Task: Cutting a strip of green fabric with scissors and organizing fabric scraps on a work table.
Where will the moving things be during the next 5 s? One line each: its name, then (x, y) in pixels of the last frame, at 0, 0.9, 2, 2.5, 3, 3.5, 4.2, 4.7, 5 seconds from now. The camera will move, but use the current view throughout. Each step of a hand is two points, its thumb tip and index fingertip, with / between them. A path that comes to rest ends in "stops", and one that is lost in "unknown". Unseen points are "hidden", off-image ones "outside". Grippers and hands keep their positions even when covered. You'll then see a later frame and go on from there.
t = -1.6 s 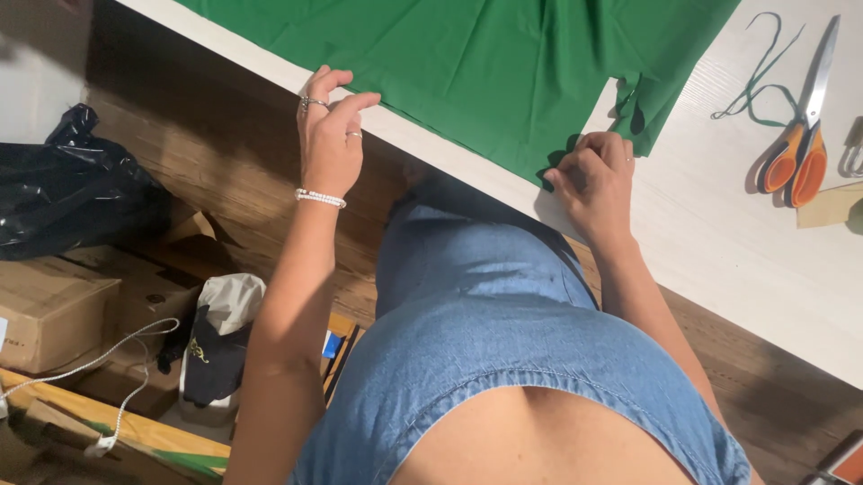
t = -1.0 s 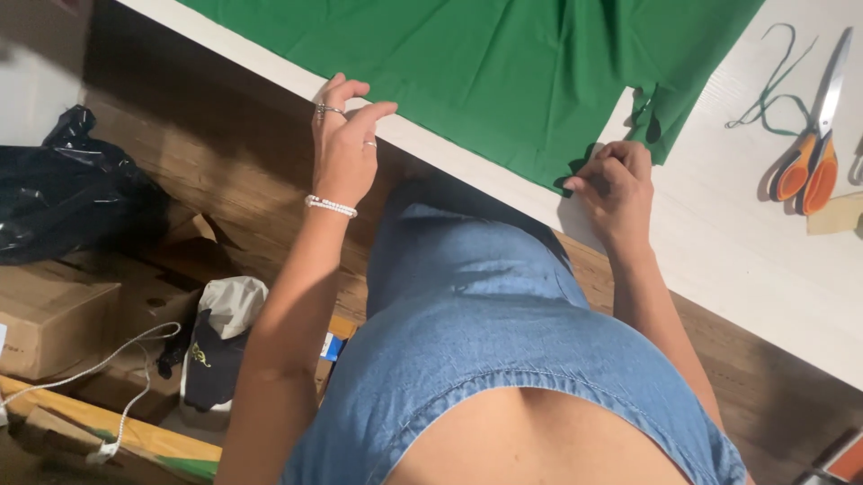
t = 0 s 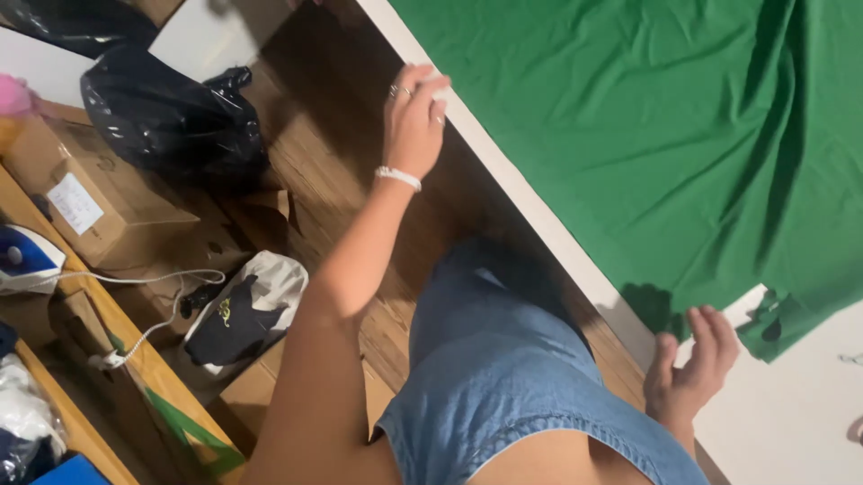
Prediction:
orange-handled scissors: outside outside (802, 443) (762, 408) (754, 401) (754, 402) (743, 391) stops
left hand: (438, 103)/(447, 84) (631, 317)/(649, 314) (648, 359)/(685, 354) (643, 359)/(675, 351) (632, 357)/(671, 349) (630, 357)/(671, 348) (631, 359)/(673, 351) (614, 328)/(658, 321) (612, 329)/(659, 322)
right hand: (670, 335)/(695, 311) outside (799, 466)/(787, 423) (770, 438)/(754, 394) (755, 434)/(746, 390) (757, 435)/(747, 392) (746, 424)/(737, 382) stops

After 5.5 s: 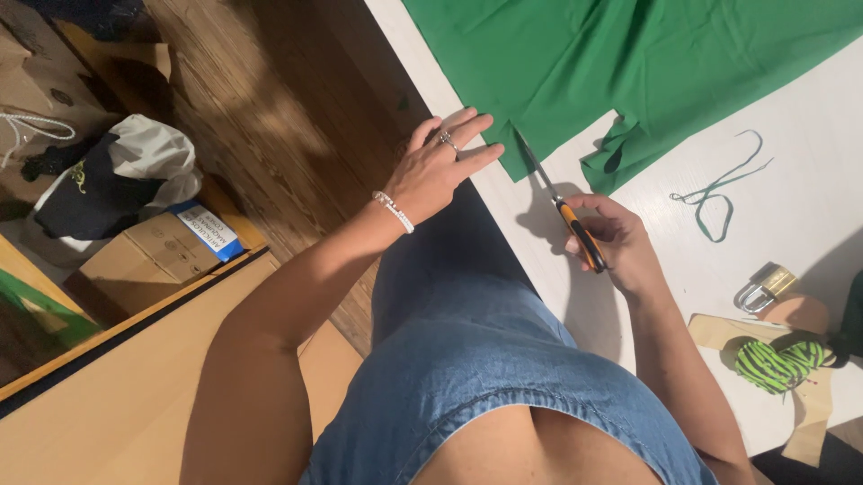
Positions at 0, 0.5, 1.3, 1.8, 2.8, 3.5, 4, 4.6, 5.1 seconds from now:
orange-handled scissors: (558, 202) (553, 191) (543, 170) (540, 165) (530, 147) (519, 128) (506, 110) stops
left hand: (458, 161)/(499, 147) (457, 166)/(499, 149) (454, 165)/(496, 150) (444, 126)/(485, 104) (407, 114)/(462, 90) (402, 116)/(461, 89) (400, 117)/(463, 88) (365, 50)/(422, 22) (375, 49)/(428, 18)
right hand: (563, 247)/(566, 206) (556, 237)/(560, 195) (544, 217)/(549, 175) (544, 211)/(547, 170) (532, 192)/(535, 150) (521, 174)/(527, 131) (507, 157)/(515, 114) stops

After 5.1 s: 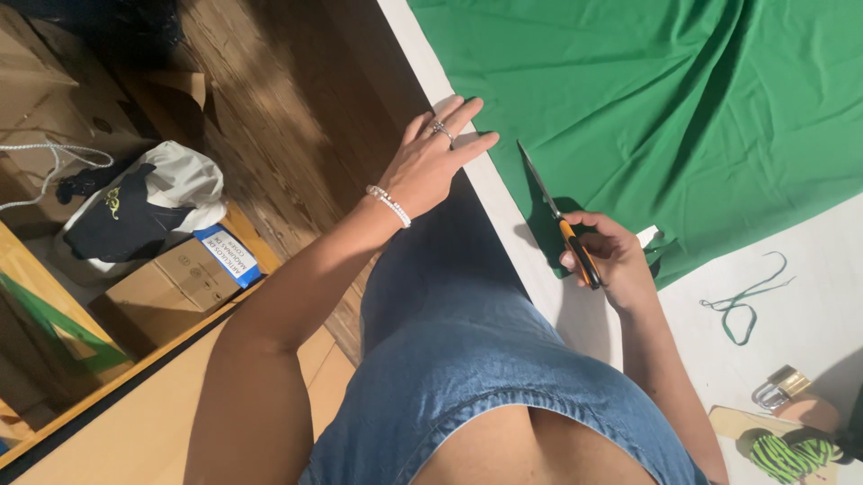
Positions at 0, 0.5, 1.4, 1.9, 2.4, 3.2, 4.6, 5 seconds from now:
orange-handled scissors: (558, 217) (559, 216) (560, 214) (550, 206) (551, 204) (539, 188) (530, 166) (524, 157)
right hand: (558, 260)/(566, 219) (558, 260)/(566, 219) (561, 255)/(567, 217) (548, 250)/(556, 210) (547, 248)/(557, 209) (537, 230)/(546, 191) (527, 208)/(538, 170) (523, 200)/(532, 162)

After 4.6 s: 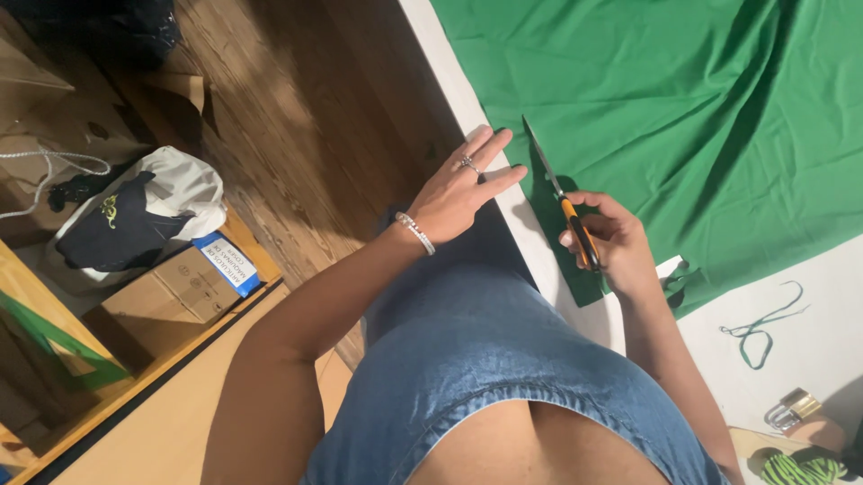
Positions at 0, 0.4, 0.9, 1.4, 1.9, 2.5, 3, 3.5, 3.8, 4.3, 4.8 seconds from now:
orange-handled scissors: (562, 197) (557, 188) (559, 190) (558, 186) (558, 178) (554, 167) (545, 157) (541, 149) (535, 138) (528, 126) (529, 124)
left hand: (475, 182)/(522, 171) (479, 182)/(523, 170) (435, 124)/(489, 102) (433, 122)/(488, 104) (444, 126)/(490, 103) (446, 124)/(492, 102) (447, 125)/(492, 102) (447, 127)/(492, 102) (448, 131)/(495, 101) (449, 128)/(494, 103) (395, 29)/(446, 16)
right hand: (560, 238)/(570, 200) (555, 230)/(563, 192) (557, 231)/(563, 194) (554, 226)/(562, 189) (555, 221)/(563, 179) (552, 211)/(558, 170) (546, 201)/(553, 161) (539, 191)/(545, 149) (534, 181)/(540, 140) (528, 171)/(535, 130) (525, 165)/(534, 131)

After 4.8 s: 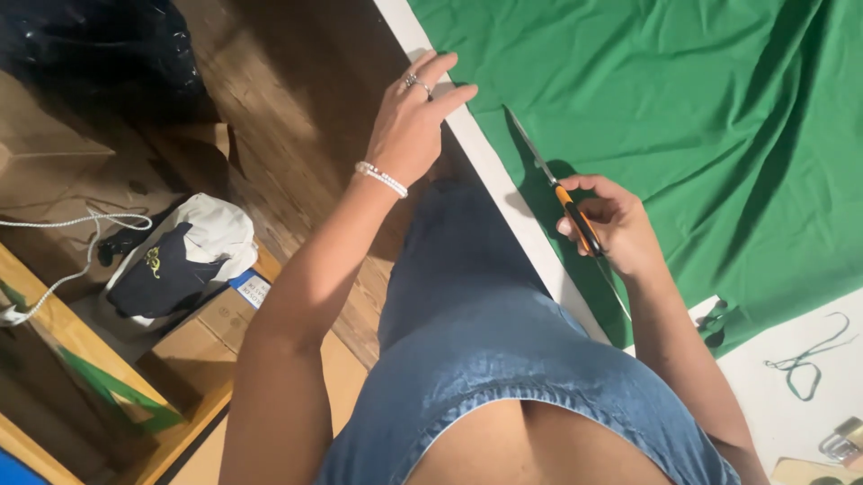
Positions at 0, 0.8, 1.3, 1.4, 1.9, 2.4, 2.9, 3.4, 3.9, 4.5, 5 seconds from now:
orange-handled scissors: (557, 185) (542, 166) (536, 158) (537, 159) (530, 150) (525, 141) (519, 130) (512, 116) (506, 106) (503, 101) (495, 94)
right hand: (556, 225)/(562, 190) (542, 208)/(549, 171) (536, 199)/(541, 161) (537, 200)/(542, 162) (531, 191)/(535, 156) (524, 180)/(529, 146) (518, 172)/(526, 134) (513, 160)/(520, 122) (506, 151)/(514, 112) (502, 145)/(509, 106) (493, 136)/(500, 99)

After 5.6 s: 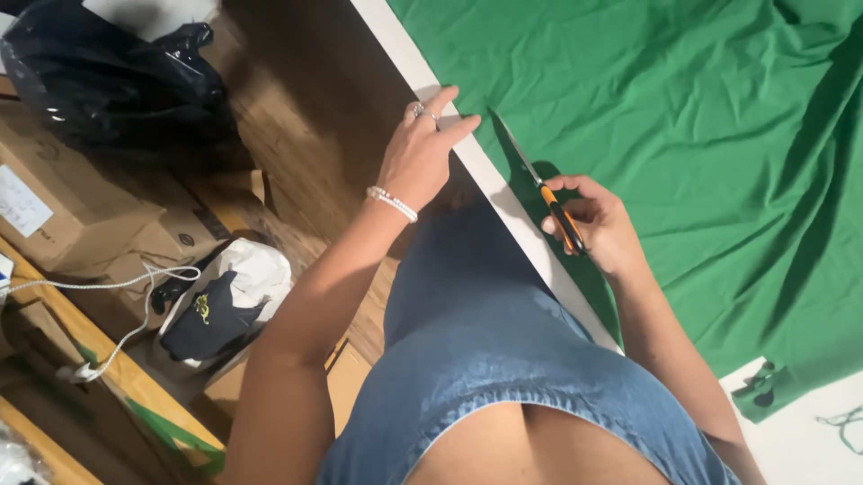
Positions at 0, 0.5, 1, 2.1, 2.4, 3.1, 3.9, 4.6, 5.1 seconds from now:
orange-handled scissors: (542, 186) (535, 179) (531, 170) (515, 147) (513, 137) (501, 119) (493, 102) (483, 83) (470, 63)
left hand: (424, 138)/(474, 120) (420, 143)/(474, 119) (437, 149)/(475, 124) (443, 150)/(476, 123) (442, 149)/(475, 124) (439, 145)/(475, 110) (381, 90)/(430, 58) (401, 93)/(434, 60) (402, 100)/(435, 61)
right hand: (540, 225)/(547, 191) (535, 217)/(541, 185) (531, 209)/(537, 173) (515, 186)/(521, 148) (512, 177)/(519, 138) (503, 160)/(510, 122) (496, 140)/(500, 108) (486, 125)/(490, 87) (471, 105)/(478, 66)

